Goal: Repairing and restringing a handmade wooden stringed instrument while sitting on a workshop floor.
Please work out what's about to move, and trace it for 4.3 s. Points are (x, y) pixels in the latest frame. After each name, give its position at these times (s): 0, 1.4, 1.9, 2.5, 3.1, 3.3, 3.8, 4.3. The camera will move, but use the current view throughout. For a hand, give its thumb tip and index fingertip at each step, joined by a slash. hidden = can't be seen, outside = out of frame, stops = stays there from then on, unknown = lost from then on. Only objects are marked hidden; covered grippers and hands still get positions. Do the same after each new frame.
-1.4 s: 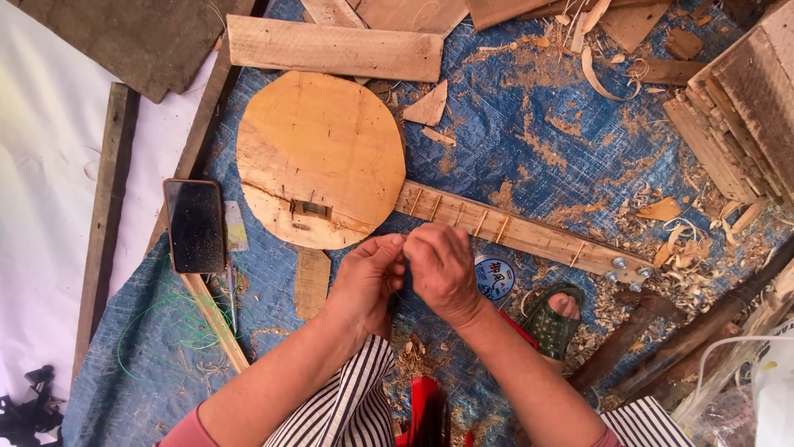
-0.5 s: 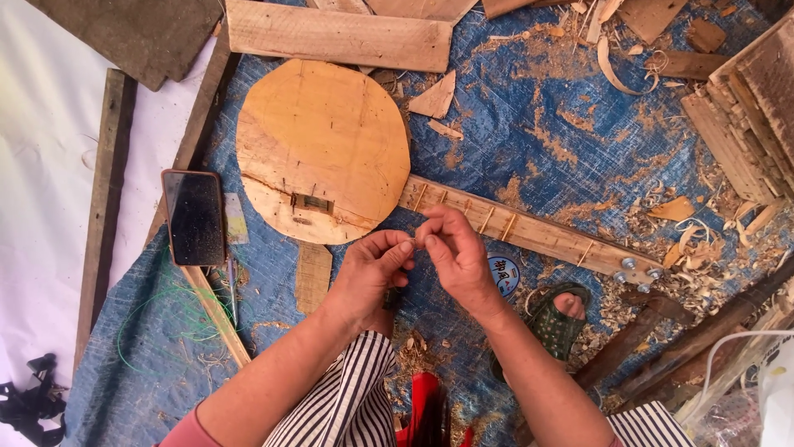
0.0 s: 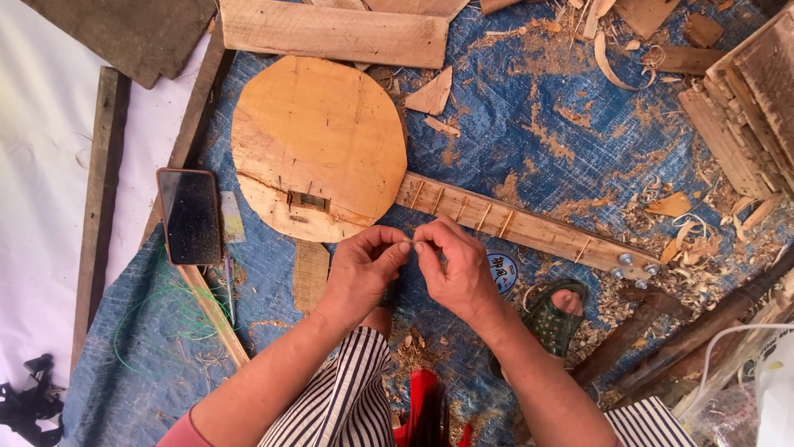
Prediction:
thin clear nylon string: (412, 242) (412, 236) (414, 251) (414, 252) (415, 254) (413, 259) (415, 251) (424, 260)
left hand: (409, 246)/(408, 248) (401, 243)/(402, 244) (410, 255)/(410, 256) (410, 252)/(413, 255) (413, 258)/(412, 261) (407, 260)/(406, 263) (412, 254)/(411, 258) (420, 268)/(423, 271)
right hand: (418, 239)/(413, 244) (434, 241)/(421, 238) (421, 248)/(414, 250) (422, 246)/(419, 256) (422, 248)/(419, 254) (417, 253)/(412, 260) (425, 245)/(416, 246) (433, 240)/(425, 251)

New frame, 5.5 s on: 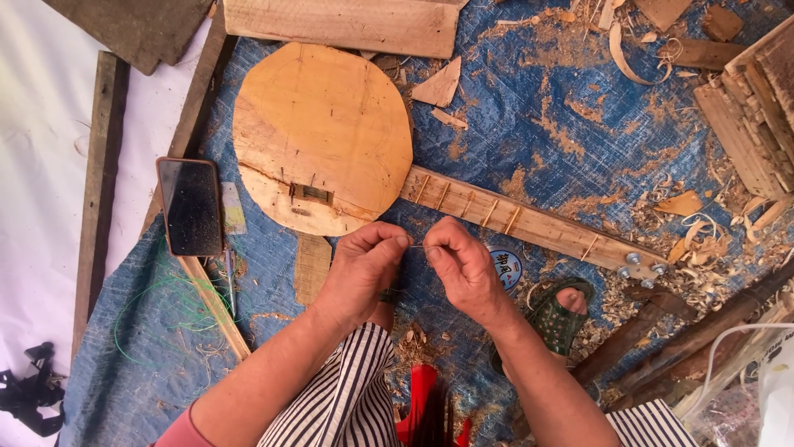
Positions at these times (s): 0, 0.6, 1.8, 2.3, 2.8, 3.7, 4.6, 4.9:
thin clear nylon string: (416, 246) (422, 251) (427, 222) (416, 211) (449, 225) (434, 218) (442, 200) (442, 202)
left hand: (403, 241)/(407, 239) (400, 236)/(400, 237) (417, 239)/(409, 221) (402, 228)/(404, 216) (433, 237)/(436, 236) (412, 201)/(421, 208) (406, 194)/(405, 204) (405, 195)/(404, 202)
right hand: (431, 244)/(429, 261) (444, 241)/(438, 256) (442, 212)/(434, 214) (429, 198)/(424, 197) (470, 222)/(460, 219) (471, 218)/(462, 229) (471, 205)/(464, 221) (471, 207)/(463, 220)

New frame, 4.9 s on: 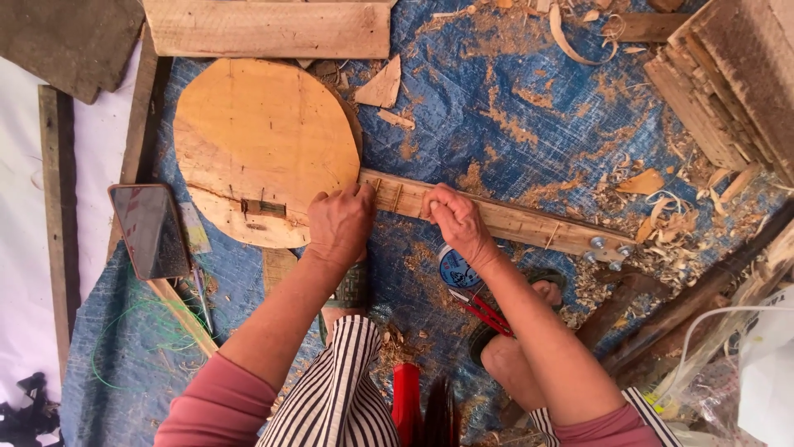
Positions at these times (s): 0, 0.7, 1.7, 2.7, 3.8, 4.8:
thin clear nylon string: (402, 199) (540, 272) (563, 278) (541, 277) (555, 272) (542, 278)
left hand: (364, 196)/(365, 203) (480, 284)/(479, 283) (553, 272)/(551, 270) (530, 273)/(555, 249) (551, 274)/(570, 261) (538, 276)/(552, 251)
right hand: (431, 201)/(424, 215) (592, 288)/(583, 282) (577, 298)/(577, 284) (537, 311)/(538, 293) (559, 292)/(552, 283) (534, 296)/(541, 299)

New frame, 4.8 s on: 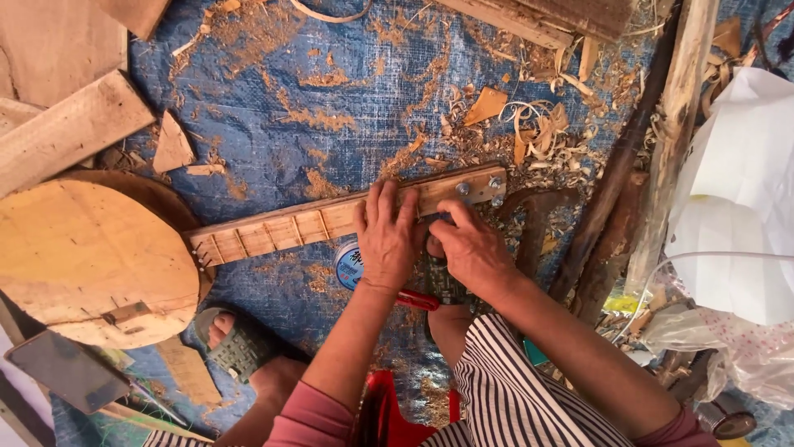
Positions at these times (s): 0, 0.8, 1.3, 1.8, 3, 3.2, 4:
thin clear nylon string: (427, 216) (421, 219) (444, 214) (454, 190) (467, 194) (461, 198) (441, 238)
left hand: (424, 216)/(414, 188) (412, 213)/(415, 194) (451, 227)/(454, 222) (456, 198)/(453, 201) (453, 193)/(452, 196) (452, 194)/(452, 198) (448, 220)/(450, 217)
right hand: (430, 237)/(440, 236) (424, 233)/(427, 241) (451, 198)/(446, 213) (458, 166)/(447, 178) (487, 197)/(481, 203) (473, 212)/(476, 213) (435, 268)/(436, 266)

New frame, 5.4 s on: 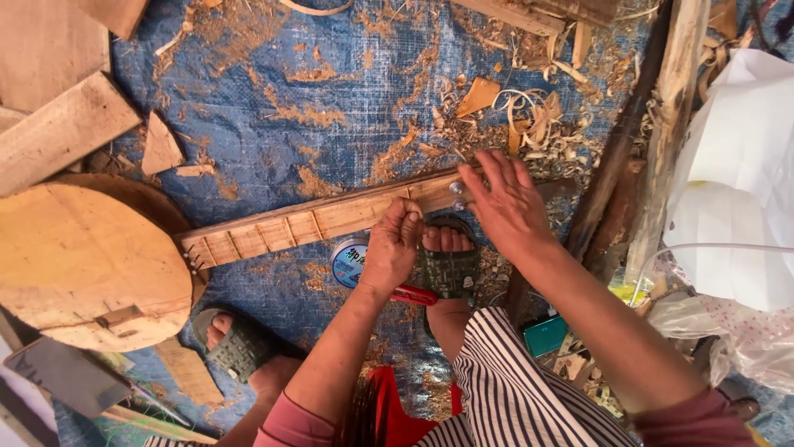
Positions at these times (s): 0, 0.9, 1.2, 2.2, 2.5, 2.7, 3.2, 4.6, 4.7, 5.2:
thin clear nylon string: (424, 202) (386, 218) (404, 219) (430, 214) (422, 218) (449, 194) (465, 160) (434, 218) (426, 235) (419, 222)
left hand: (410, 213)/(422, 220) (343, 218)/(340, 222) (381, 217)/(380, 221) (426, 200)/(437, 201) (412, 227)/(423, 221) (440, 220)/(443, 211) (438, 176)/(451, 186) (417, 233)/(424, 238) (414, 247)/(421, 252) (376, 276)/(367, 264)
right hand: (471, 203)/(466, 169) (424, 241)/(427, 243) (419, 249)/(426, 252) (390, 251)/(395, 246) (422, 206)/(427, 222) (461, 167)/(458, 183) (489, 134)/(485, 152) (471, 226)/(461, 213) (452, 221)/(441, 210) (442, 222)/(430, 215)

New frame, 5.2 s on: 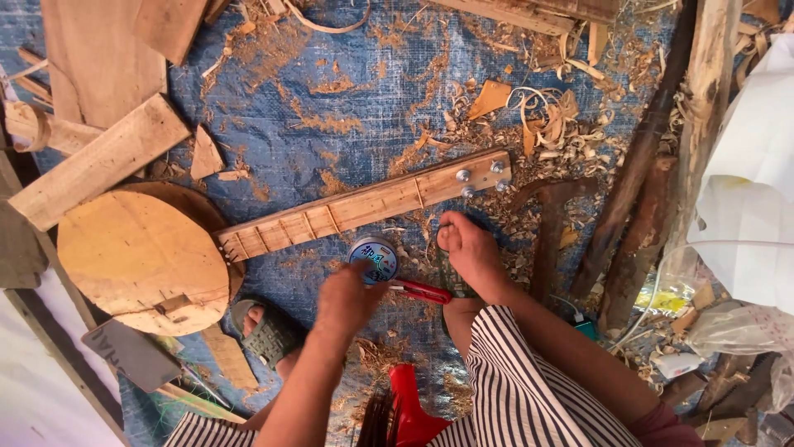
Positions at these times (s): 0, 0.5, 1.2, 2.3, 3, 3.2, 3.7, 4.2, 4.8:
thin clear nylon string: (428, 227) (435, 225) (429, 197) (413, 226) (404, 241) (401, 244) (415, 239) (400, 224) (395, 222)
left hand: (385, 278)/(378, 267) (435, 218)/(443, 217) (424, 208)/(429, 225) (391, 227)/(399, 234) (408, 213)/(418, 210) (394, 210)/(402, 212) (394, 225)/(407, 220) (409, 243)/(409, 244) (362, 215)/(359, 221)
right hand: (450, 227)/(439, 221) (443, 236)/(446, 240) (467, 199)/(449, 168) (430, 227)/(431, 223) (396, 266)/(392, 268) (407, 267)/(399, 271) (429, 263)/(425, 263) (437, 228)/(428, 213) (425, 236)/(435, 238)

